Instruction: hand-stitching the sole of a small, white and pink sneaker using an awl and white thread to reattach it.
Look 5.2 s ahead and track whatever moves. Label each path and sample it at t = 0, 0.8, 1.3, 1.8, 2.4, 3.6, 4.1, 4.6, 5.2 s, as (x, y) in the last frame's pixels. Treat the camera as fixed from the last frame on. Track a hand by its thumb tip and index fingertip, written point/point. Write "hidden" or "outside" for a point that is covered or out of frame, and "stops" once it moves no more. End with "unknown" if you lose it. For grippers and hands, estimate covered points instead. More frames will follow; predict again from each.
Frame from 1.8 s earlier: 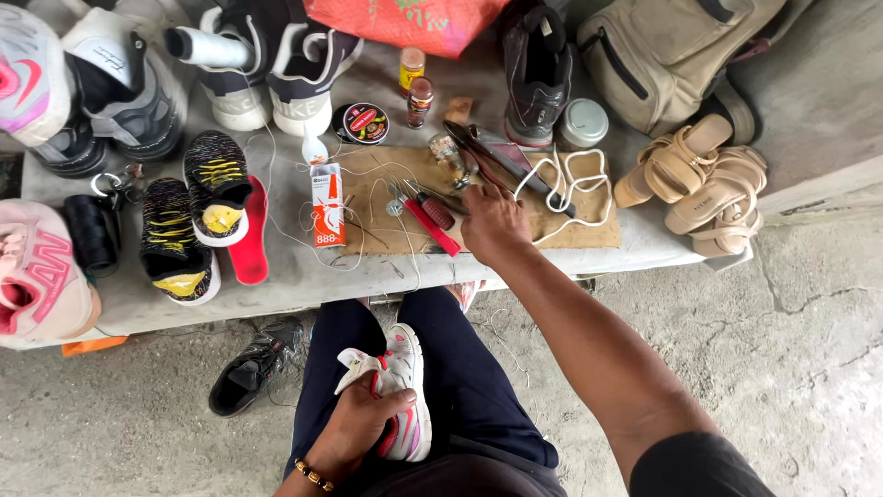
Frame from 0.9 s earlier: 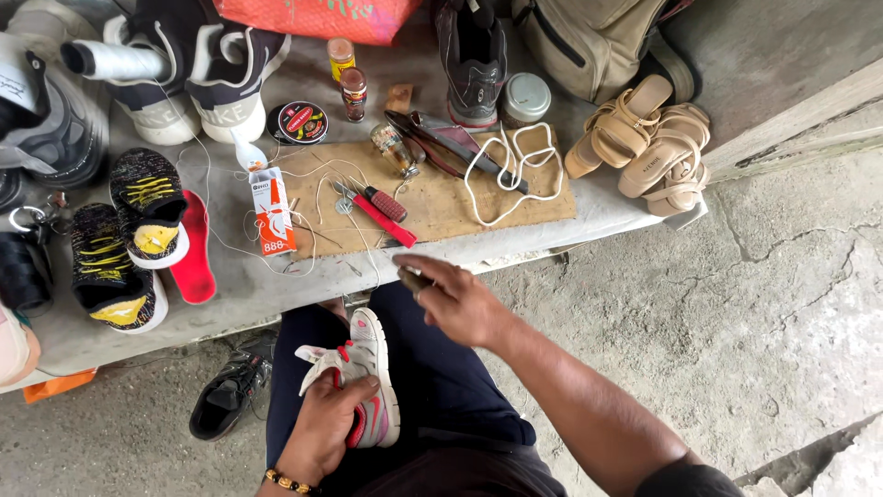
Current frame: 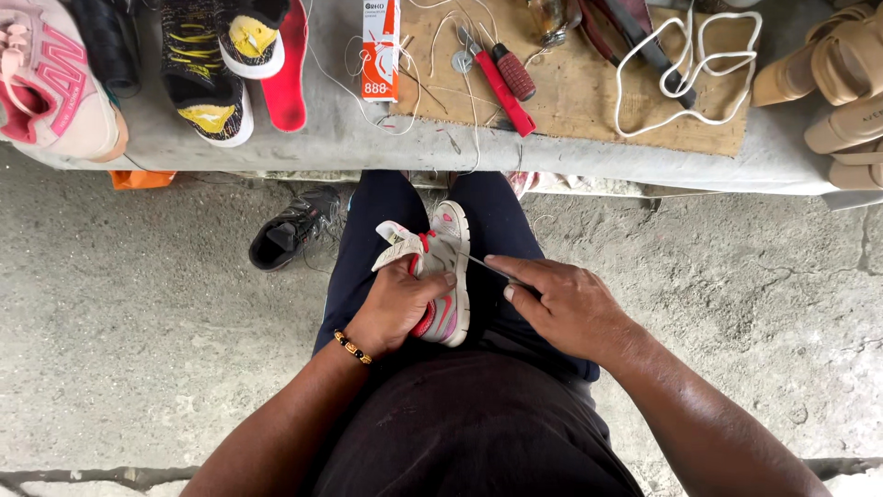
small white and pink sneaker: (440, 273) (439, 271) (440, 267) (442, 261) (438, 258) (433, 273) (427, 285) (424, 284) (351, 381)
wooden-handled awl: (499, 273) (493, 269) (483, 260) (470, 250) (457, 241) (478, 249) (481, 249) (476, 248) (520, 254)
white stitching thread: (331, 80) (331, 80) (331, 80) (331, 80) (331, 80) (331, 80) (331, 80) (347, 73) (408, 140)
left hand: (476, 275)/(464, 264) (471, 274)/(459, 262) (466, 278)/(458, 267) (462, 282)/(459, 279) (461, 282)/(457, 283) (441, 277)/(440, 251) (365, 127)/(348, 84) (352, 82)/(323, 25) (330, 148)/(345, 108)
right hand: (509, 282)/(486, 251) (515, 279)/(493, 257) (513, 269)/(485, 255) (504, 259)/(476, 250) (492, 257)/(468, 248) (492, 250)/(482, 240) (488, 258)/(484, 245) (489, 254)/(483, 245) (465, 232)/(460, 179)

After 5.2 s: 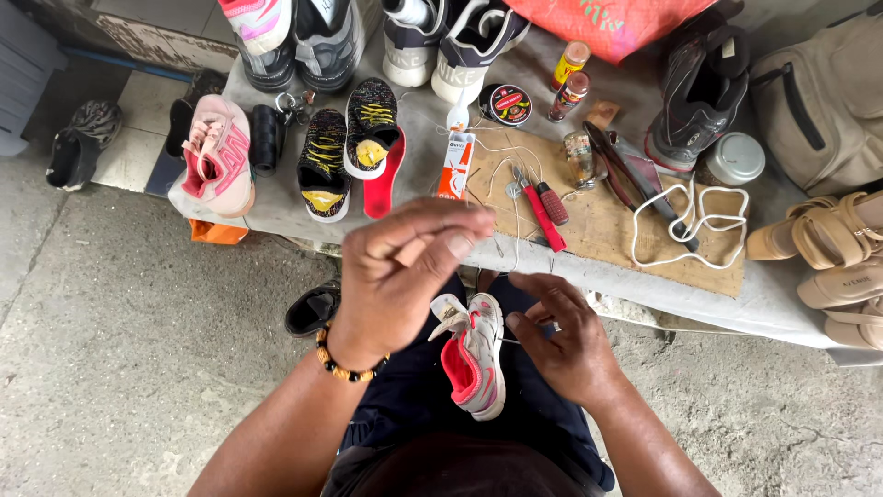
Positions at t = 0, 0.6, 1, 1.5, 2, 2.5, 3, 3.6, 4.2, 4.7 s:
white stitching thread: (497, 242) (531, 339) (486, 307) (352, 352) (509, 328) (392, 293) (519, 338) (483, 280) (398, 336) (387, 341)
left hand: (472, 238)/(488, 218) (513, 332)/(544, 284) (398, 307)/(413, 238) (239, 289)/(234, 232) (528, 354)/(536, 294) (348, 222)/(343, 224) (537, 354)/(539, 301) (382, 280)/(392, 267) (457, 366)/(472, 360) (453, 355)/(462, 358)
right hand: (513, 318)/(514, 277) (536, 382)/(516, 392) (571, 358)/(569, 373) (604, 340)/(596, 346) (521, 332)/(516, 337) (600, 306)/(596, 300) (534, 331)/(527, 326) (554, 314)/(551, 319) (518, 353)/(518, 343) (505, 347)/(503, 348)

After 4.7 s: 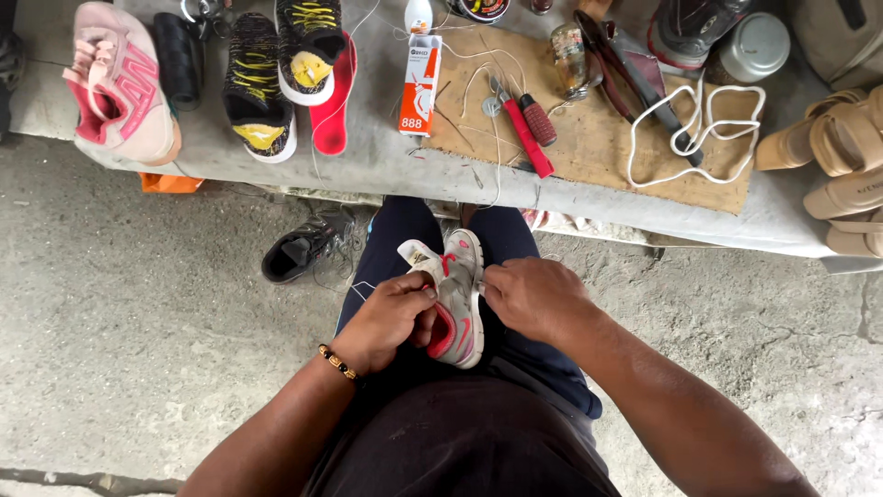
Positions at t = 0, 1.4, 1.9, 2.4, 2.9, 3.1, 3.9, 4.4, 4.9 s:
small white and pink sneaker: (455, 300) (465, 298) (463, 297) (461, 293) (463, 300) (473, 313) (441, 193) (435, 332) (434, 234)
wooden-handled awl: (481, 287) (494, 275) (629, 247) (518, 257) (600, 191) (582, 175) (528, 295) (555, 271) (575, 252)
white stitching thread: (362, 287) (372, 290) (519, 247) (512, 271) (521, 234) (370, 247) (467, 288) (498, 243) (501, 235)
left hand: (434, 297)/(444, 299) (451, 304)/(460, 303) (447, 305)/(458, 297) (473, 305)/(464, 295) (452, 317)/(425, 320) (456, 331)/(447, 329) (456, 215)/(443, 244) (409, 307)/(415, 300) (413, 272)/(412, 281)
right hand: (489, 285)/(488, 285) (482, 290)/(494, 296) (622, 238)/(619, 211) (502, 280)/(497, 241) (558, 185)/(557, 190) (540, 177)/(541, 178) (490, 298)/(480, 304) (613, 214)/(600, 217) (558, 243)/(557, 199)

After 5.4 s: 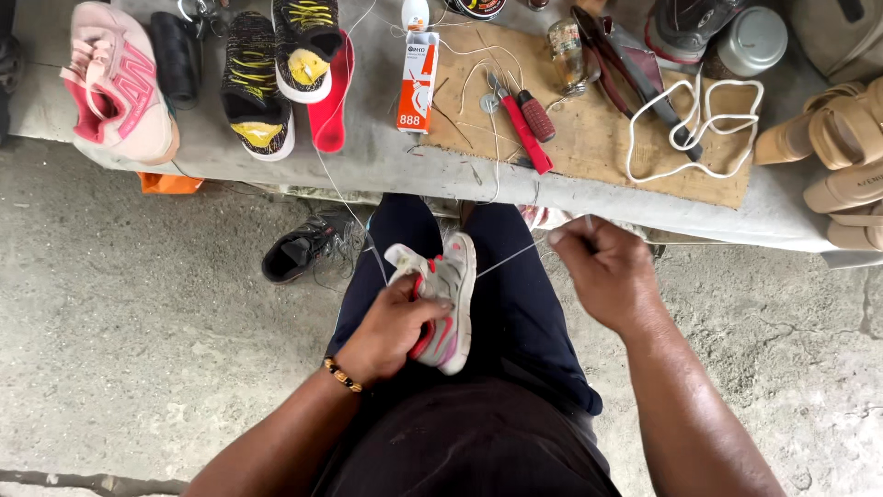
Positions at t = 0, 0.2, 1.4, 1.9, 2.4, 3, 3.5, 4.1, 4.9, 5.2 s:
wooden-handled awl: (589, 237) (598, 239) (501, 307) (486, 297) (475, 292) (471, 291) (470, 292) (474, 292) (487, 298) (486, 298)
white stitching thread: (508, 258) (508, 267) (511, 270) (511, 270) (511, 270) (511, 270) (511, 270) (511, 270) (408, 292) (399, 298)
left hand: (455, 304)/(447, 295) (472, 314)/(462, 304) (463, 317)/(455, 307) (462, 316)/(452, 308) (465, 311)/(460, 311) (460, 307)/(458, 309) (462, 309)/(461, 308) (463, 313)/(458, 315) (398, 318)/(394, 304) (374, 293)/(375, 275)
right hand: (557, 234)/(552, 241) (563, 243)/(568, 224) (519, 313)/(492, 292) (520, 306)/(489, 292) (514, 308)/(478, 293) (508, 307)/(473, 293) (503, 305)/(475, 296) (504, 301)/(479, 292) (500, 306)/(493, 302) (495, 303)/(493, 303)

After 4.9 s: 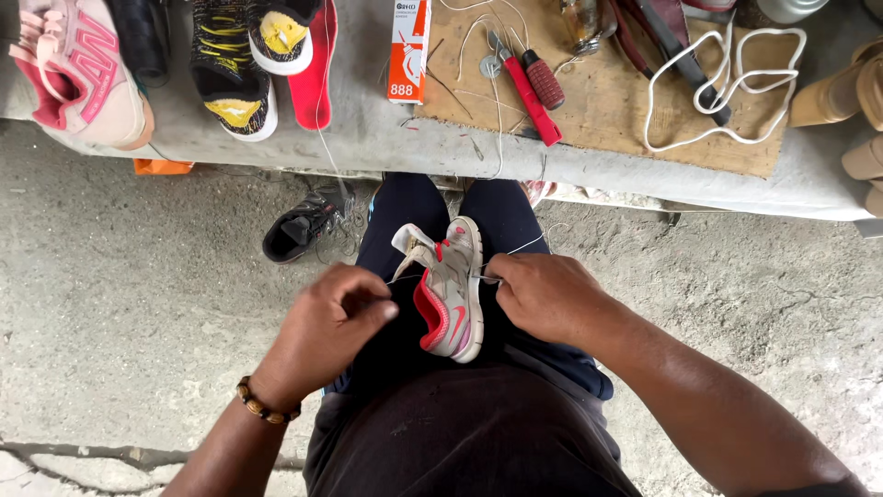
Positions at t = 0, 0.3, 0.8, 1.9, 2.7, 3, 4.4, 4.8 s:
wooden-handled awl: (487, 279) (486, 279) (484, 279) (482, 279) (481, 279) (480, 278) (490, 278) (506, 279)
white stitching thread: (400, 279) (391, 284) (362, 249) hidden (393, 296) (519, 249) (511, 249) (512, 253)
left hand: (391, 305)/(387, 290) (365, 279)/(366, 259) (336, 134)/(331, 140) unknown
right hand: (501, 287)/(495, 283) (496, 285)/(495, 284) (493, 280)/(487, 271) (492, 286)/(489, 281) (489, 280)/(485, 276) (487, 282)/(490, 282) (493, 300)/(501, 302) (528, 292)/(513, 287)

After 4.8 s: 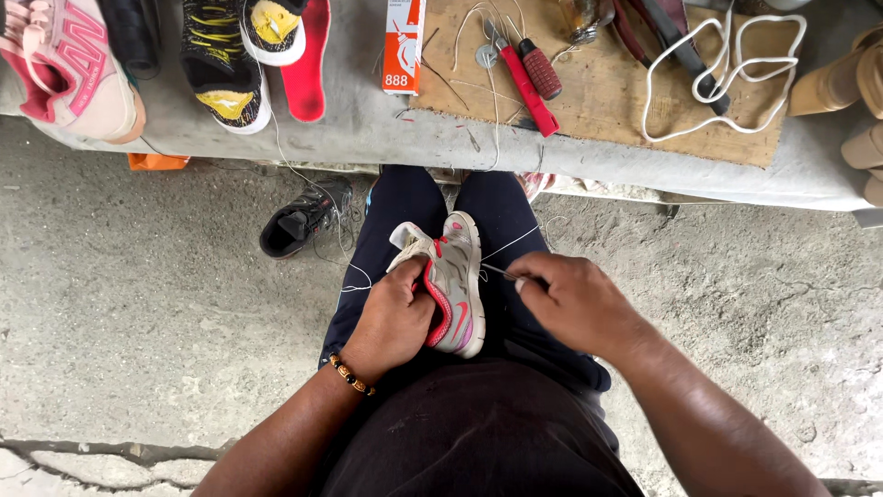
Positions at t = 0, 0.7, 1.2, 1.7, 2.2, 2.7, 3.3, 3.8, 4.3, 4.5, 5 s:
wooden-handled awl: (502, 272) (501, 280) (505, 278) (555, 304) (494, 263) (501, 274) (830, 248) (495, 262) (537, 268) (538, 265) (542, 272)
white stitching thread: (508, 246) (507, 246) (508, 246) (505, 268) (376, 280) (495, 272) (564, 238) (508, 230) (502, 276) (501, 275) (504, 266)
left hand: (427, 293)/(441, 275) (426, 293)/(441, 275) (427, 294)/(442, 273) (410, 298)/(429, 272) (335, 279)/(340, 279) (397, 308)/(379, 325) (445, 310)/(419, 312) (441, 311)/(430, 303) (419, 313)/(408, 314) (402, 328)/(385, 336) (438, 297)/(441, 285)
right hand: (524, 285)/(509, 280) (515, 288)/(504, 279) (514, 286)/(501, 279) (539, 283)/(527, 283) (517, 265)/(502, 259) (522, 278)/(510, 272) outside (492, 278)/(499, 278) (537, 278)/(551, 304) (534, 277)/(557, 299) (570, 288)/(550, 272)

